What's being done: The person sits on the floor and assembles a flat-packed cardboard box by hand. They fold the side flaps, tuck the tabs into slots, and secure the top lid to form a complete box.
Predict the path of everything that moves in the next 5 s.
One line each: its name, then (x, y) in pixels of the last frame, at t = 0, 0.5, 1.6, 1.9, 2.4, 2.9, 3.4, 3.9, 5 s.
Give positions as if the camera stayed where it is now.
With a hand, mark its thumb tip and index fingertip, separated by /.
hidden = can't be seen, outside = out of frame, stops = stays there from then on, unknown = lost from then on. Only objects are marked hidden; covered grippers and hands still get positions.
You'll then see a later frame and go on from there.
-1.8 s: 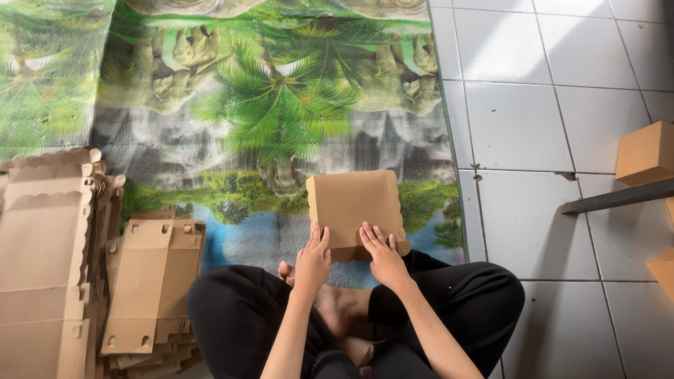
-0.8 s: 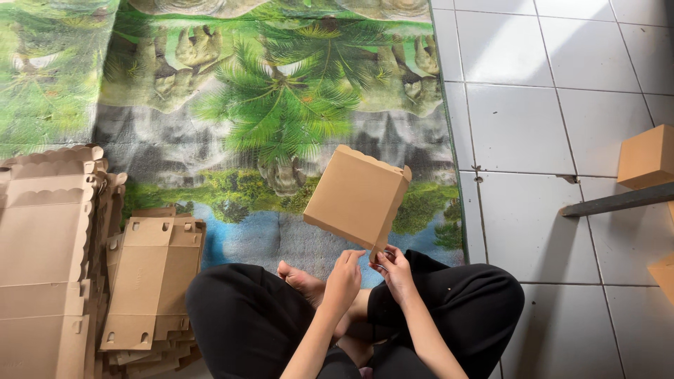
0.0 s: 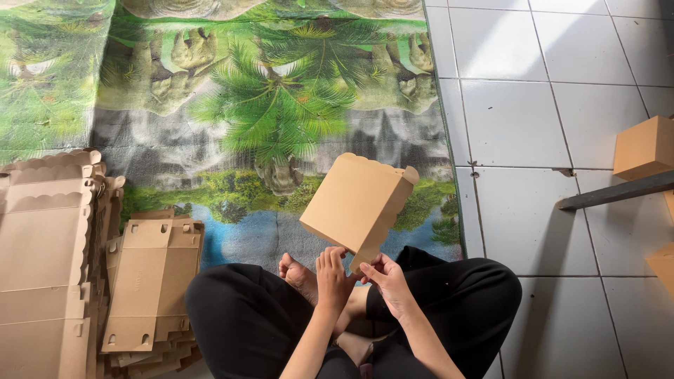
left hand: (365, 264)/(344, 254) (351, 258)/(348, 253) (360, 255)/(362, 250) (358, 256)/(361, 249) (362, 255)/(360, 257) (358, 256)/(356, 256) (359, 254)/(355, 259) (362, 253)/(360, 254) (359, 266)/(374, 241)
right hand: (362, 265)/(366, 264) (364, 263)/(370, 268) (382, 257)/(389, 260) (382, 254)/(391, 256) (371, 256)/(371, 254) (369, 256)/(370, 252) (367, 255)/(369, 253) (371, 252)/(370, 250) (380, 245)/(383, 238)

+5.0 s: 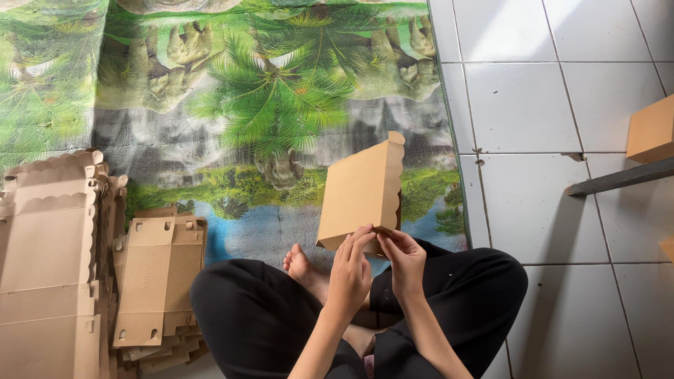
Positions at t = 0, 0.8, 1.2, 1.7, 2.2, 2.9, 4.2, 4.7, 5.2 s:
brown cardboard box with scalloped lid: (361, 196) (360, 198) (359, 201) (356, 202) (356, 202) (353, 203) (357, 195) (349, 203) (348, 206)
left hand: (358, 259)/(373, 234) (354, 264)/(372, 236) (355, 264)/(372, 241) (351, 268)/(366, 239) (355, 264)/(360, 234) (318, 243)/(313, 219) (339, 243)/(334, 237) (378, 237)/(374, 221) (350, 233)/(349, 236)
right hand: (381, 237)/(384, 230) (382, 242)/(386, 236) (377, 243)/(376, 241) (370, 249)/(368, 233) (364, 244)/(366, 233) (373, 214)/(382, 199) (409, 195)/(412, 195) (383, 214)/(384, 212) (369, 229)/(366, 226)

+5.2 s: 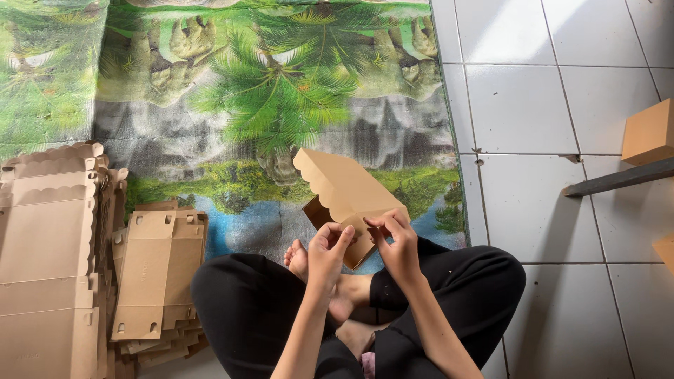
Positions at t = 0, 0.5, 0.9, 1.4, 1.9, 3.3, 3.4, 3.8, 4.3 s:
left hand: (352, 228)/(350, 231) (358, 234)/(353, 235) (365, 237)/(359, 238) (364, 237)/(364, 241) (364, 236)/(363, 234) (367, 237)/(368, 236) (369, 237)/(368, 237) (370, 237)/(368, 236) (358, 229)/(353, 234)
right hand: (372, 225)/(368, 222) (368, 232)/(371, 231) (372, 233)/(376, 234) (377, 233)/(380, 233) (378, 235)/(381, 236) (378, 237)/(379, 235) (382, 236)/(382, 236) (379, 236)/(379, 235) (370, 242)/(360, 232)

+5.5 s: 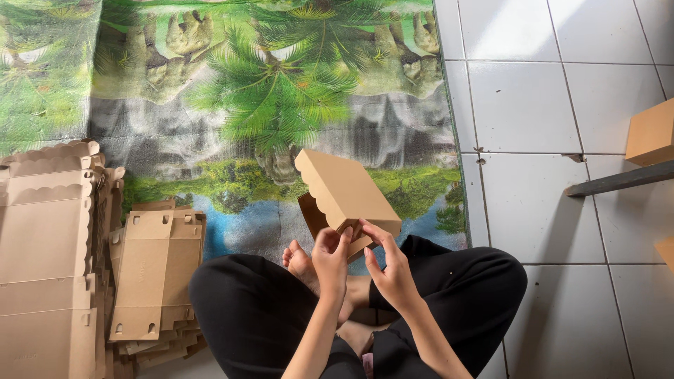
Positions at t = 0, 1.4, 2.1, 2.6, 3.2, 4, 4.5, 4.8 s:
brown cardboard box with scalloped lid: (348, 201) (352, 203) (358, 205) (360, 205) (361, 207) (363, 212) (367, 213) (370, 211)
left hand: (347, 229)/(344, 235) (362, 235)/(353, 238) (370, 239)/(365, 245) (368, 241)/(363, 246) (367, 243)/(361, 247) (339, 252)/(311, 231) (340, 268)/(330, 247) (349, 262)/(325, 240)
right hand: (367, 249)/(363, 227) (381, 243)/(380, 225) (385, 241)/(384, 224) (384, 241)/(381, 224) (378, 254)/(394, 218) (397, 250)/(404, 219) (405, 240)/(415, 223) (412, 239)/(420, 223)

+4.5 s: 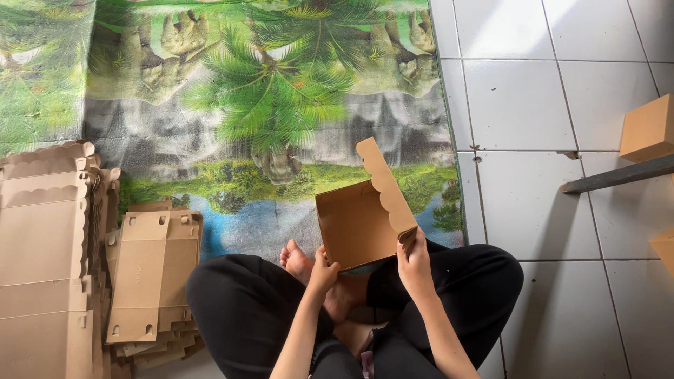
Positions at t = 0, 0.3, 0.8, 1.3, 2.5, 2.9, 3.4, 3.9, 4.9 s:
brown cardboard box with scalloped lid: (364, 212) (367, 210) (396, 178) (406, 173) (368, 185) (357, 190) (346, 192) (342, 198) (375, 202)
left hand: (338, 267)/(327, 246) (347, 261)/(323, 239) (339, 237)/(309, 201) (342, 245)/(310, 201) (366, 265)/(358, 211) (365, 256)/(352, 205) (364, 256)/(347, 206) (357, 252)/(323, 206) (361, 247)/(326, 205)
right hand: (402, 239)/(413, 222) (409, 238)/(417, 222) (432, 230)/(433, 223) (440, 230)/(446, 216) (424, 252)/(418, 209) (413, 248)/(408, 214) (401, 249)/(396, 218) (377, 263)/(379, 223) (360, 251)/(351, 236)

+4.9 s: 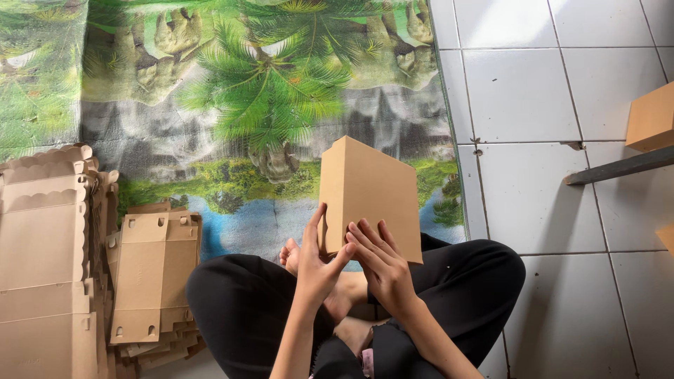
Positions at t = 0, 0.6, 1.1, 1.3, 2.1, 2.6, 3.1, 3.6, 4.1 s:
brown cardboard box with scalloped lid: (369, 200) (353, 191) (322, 167) (334, 177) (312, 193) (380, 215) (373, 231) (355, 212) (376, 221)
left hand: (355, 247)/(320, 204) (329, 242)/(298, 205) (269, 238)/(280, 212) (278, 238)/(292, 218) (262, 264)/(271, 237) (332, 275)/(309, 218) (325, 235)/(294, 187) (316, 215)/(285, 190) (369, 253)/(314, 210)
right hand: (355, 250)/(345, 236) (370, 237)/(368, 212) (407, 232)/(415, 203) (393, 239)/(433, 191) (388, 259)/(389, 202) (432, 216)/(423, 200) (418, 234)/(419, 207) (413, 253)/(420, 213) (385, 221)/(397, 187)

